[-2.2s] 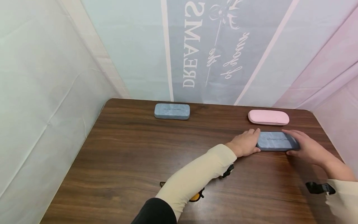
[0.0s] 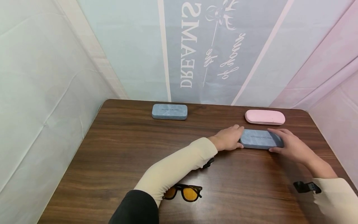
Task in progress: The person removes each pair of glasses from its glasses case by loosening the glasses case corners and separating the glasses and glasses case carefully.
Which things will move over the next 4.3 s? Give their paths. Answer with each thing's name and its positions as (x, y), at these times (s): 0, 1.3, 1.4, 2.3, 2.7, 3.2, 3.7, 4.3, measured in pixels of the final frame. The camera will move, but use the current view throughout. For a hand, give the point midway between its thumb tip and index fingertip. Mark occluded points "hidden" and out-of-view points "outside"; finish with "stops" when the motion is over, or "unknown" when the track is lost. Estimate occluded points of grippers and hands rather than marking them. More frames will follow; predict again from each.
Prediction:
blue-grey glasses case: (261, 139) (242, 139) (241, 138) (222, 136) (216, 136) (212, 135) stops
left hand: (249, 138) (231, 137) (230, 136) (211, 134) (205, 134) (200, 134) (203, 135) (203, 135)
right hand: (274, 141) (255, 139) (253, 139) (235, 137) (229, 136) stops

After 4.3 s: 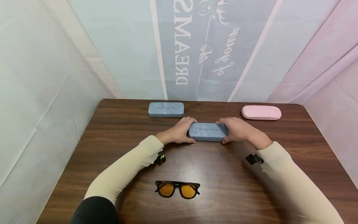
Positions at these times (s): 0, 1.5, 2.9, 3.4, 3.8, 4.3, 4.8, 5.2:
right hand: (223, 133) (224, 130) (225, 121) (225, 123) (225, 122) (227, 119) (228, 115) (227, 118)

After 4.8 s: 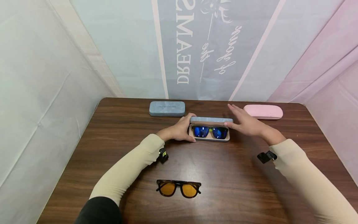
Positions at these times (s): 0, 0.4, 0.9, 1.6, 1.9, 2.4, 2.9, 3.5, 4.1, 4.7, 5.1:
right hand: (230, 114) (228, 118) (225, 122) (221, 132) (219, 136) (215, 145) (213, 145) (212, 136) (212, 131) stops

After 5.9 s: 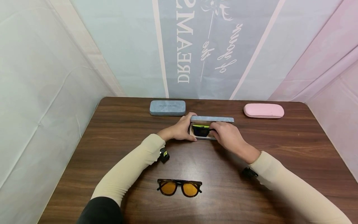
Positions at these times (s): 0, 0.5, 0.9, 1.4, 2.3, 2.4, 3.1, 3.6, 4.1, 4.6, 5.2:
black and neon green sunglasses with blue lenses: (211, 130) (211, 130) (211, 131) (211, 131) (212, 131) (212, 131) (214, 133) (216, 136) (218, 141) (221, 150) (224, 160)
right hand: (213, 132) (213, 133) (213, 134) (213, 135) (214, 135) (215, 134) (218, 135) (221, 137) (224, 142) (227, 151) (230, 161)

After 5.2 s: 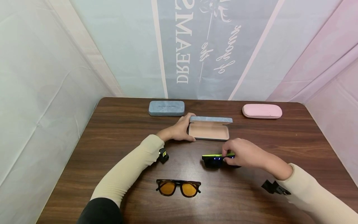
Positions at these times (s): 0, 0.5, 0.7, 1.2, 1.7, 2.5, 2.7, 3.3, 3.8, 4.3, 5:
black and neon green sunglasses with blue lenses: (223, 161) (225, 170) (227, 174) (227, 180) (229, 184) stops
right hand: (229, 161) (231, 170) (233, 174) (233, 181) (235, 185) (236, 185) (235, 185) (232, 182) (227, 174) (221, 163) (218, 157)

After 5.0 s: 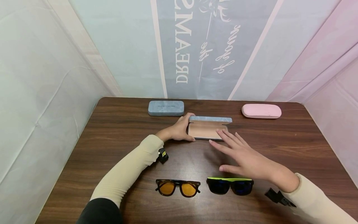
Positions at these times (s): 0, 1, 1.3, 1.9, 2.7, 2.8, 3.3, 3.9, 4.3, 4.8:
right hand: (218, 157) (221, 142) (222, 137) (225, 130) (227, 124) (227, 124) (228, 121) (228, 119) stops

